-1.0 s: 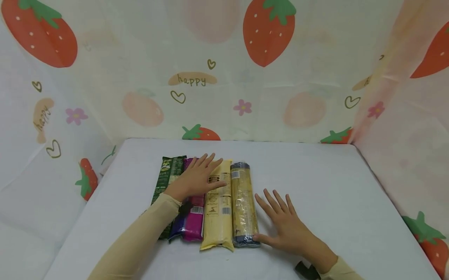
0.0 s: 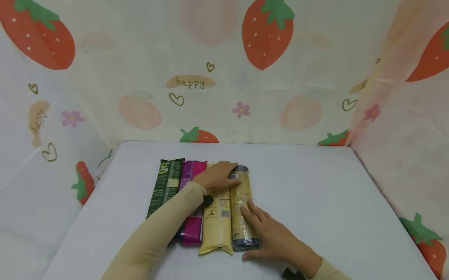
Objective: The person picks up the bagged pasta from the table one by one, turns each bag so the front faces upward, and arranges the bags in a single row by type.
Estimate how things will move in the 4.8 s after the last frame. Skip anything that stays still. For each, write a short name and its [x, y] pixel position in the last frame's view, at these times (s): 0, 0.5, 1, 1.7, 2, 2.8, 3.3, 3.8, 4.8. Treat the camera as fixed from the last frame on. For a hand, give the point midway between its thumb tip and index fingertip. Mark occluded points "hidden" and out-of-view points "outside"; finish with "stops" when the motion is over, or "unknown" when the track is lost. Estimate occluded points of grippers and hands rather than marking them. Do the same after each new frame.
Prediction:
clear spaghetti bag with navy ends: [243, 207] [243, 207] [244, 208] [245, 203] [245, 198] [246, 194] [248, 194] [256, 192] [279, 188]
left hand: [236, 170] [237, 171] [236, 172] [230, 159] [229, 160] [228, 158] [231, 155] [236, 155] [260, 155]
right hand: [237, 224] [237, 222] [241, 221] [246, 216] [246, 212] [249, 208] [253, 207] [262, 209] [281, 204]

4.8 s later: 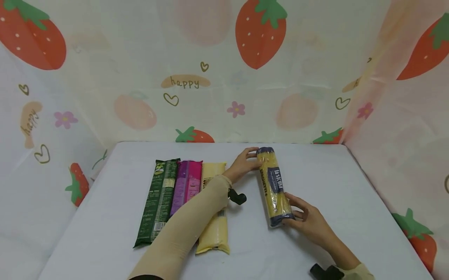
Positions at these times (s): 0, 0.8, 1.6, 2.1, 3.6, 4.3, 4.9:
left hand: [255, 154] [263, 160] [253, 165] [231, 157] [211, 168] stops
right hand: [276, 202] [284, 198] [283, 200] [262, 199] [211, 221] [209, 221] [217, 220]

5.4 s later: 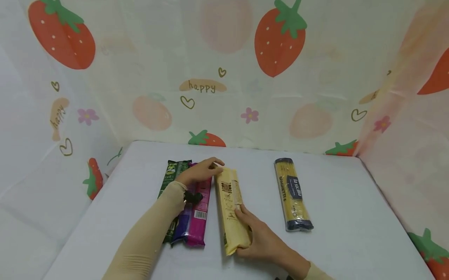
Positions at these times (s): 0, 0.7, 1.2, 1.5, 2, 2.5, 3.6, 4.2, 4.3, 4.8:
yellow pasta bag: [232, 209] [237, 203] [239, 199] [240, 197] [240, 198] [243, 197] [255, 196] [259, 196] stops
left hand: [221, 165] [223, 167] [225, 163] [225, 160] [223, 162] [221, 161] [241, 161] [248, 163] stops
right hand: [232, 222] [238, 216] [240, 212] [241, 209] [242, 212] [247, 210] [257, 209] [260, 209] stops

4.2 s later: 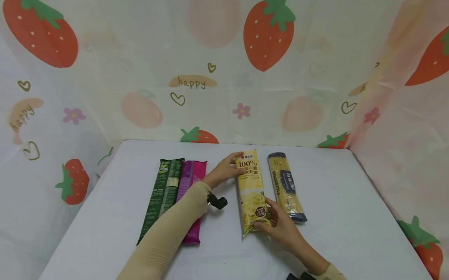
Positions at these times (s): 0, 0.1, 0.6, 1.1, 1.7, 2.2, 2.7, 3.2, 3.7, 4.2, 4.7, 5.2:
purple and pink pasta bag: [188, 189] [188, 189] [188, 189] [188, 189] [188, 189] [188, 189] [188, 189] [188, 189] [188, 189] [188, 189] [181, 208] [181, 208]
left hand: [241, 159] [242, 160] [243, 161] [244, 161] [244, 162] [243, 164] [240, 166] [212, 159] [196, 160] [194, 164] stops
right hand: [253, 204] [253, 204] [255, 203] [256, 203] [256, 205] [256, 207] [255, 205] [245, 200] [223, 201] [201, 207] [190, 213] [187, 217]

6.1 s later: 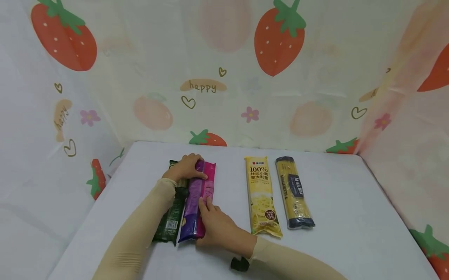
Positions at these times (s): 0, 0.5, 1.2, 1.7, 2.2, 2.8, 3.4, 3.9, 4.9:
purple and pink pasta bag: [199, 201] [203, 196] [207, 189] [212, 187] [214, 186] [218, 187] [221, 189] [221, 191] [222, 192]
left hand: [205, 168] [207, 157] [204, 153] [208, 155] [208, 154] [205, 152] [207, 154] [213, 154] [218, 158]
right hand: [196, 215] [202, 211] [209, 202] [212, 199] [213, 197] [221, 195] [225, 197] [225, 199] [225, 202]

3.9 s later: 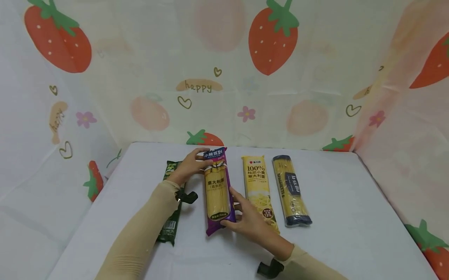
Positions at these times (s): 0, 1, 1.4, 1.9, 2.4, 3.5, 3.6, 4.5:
dark green pasta bag: [175, 211] [175, 211] [175, 211] [175, 211] [175, 211] [165, 201] stops
left hand: [210, 154] [216, 158] [215, 160] [211, 162] [194, 159] [177, 165] stops
right hand: [222, 199] [222, 201] [223, 203] [219, 204] [198, 207] [169, 215] stops

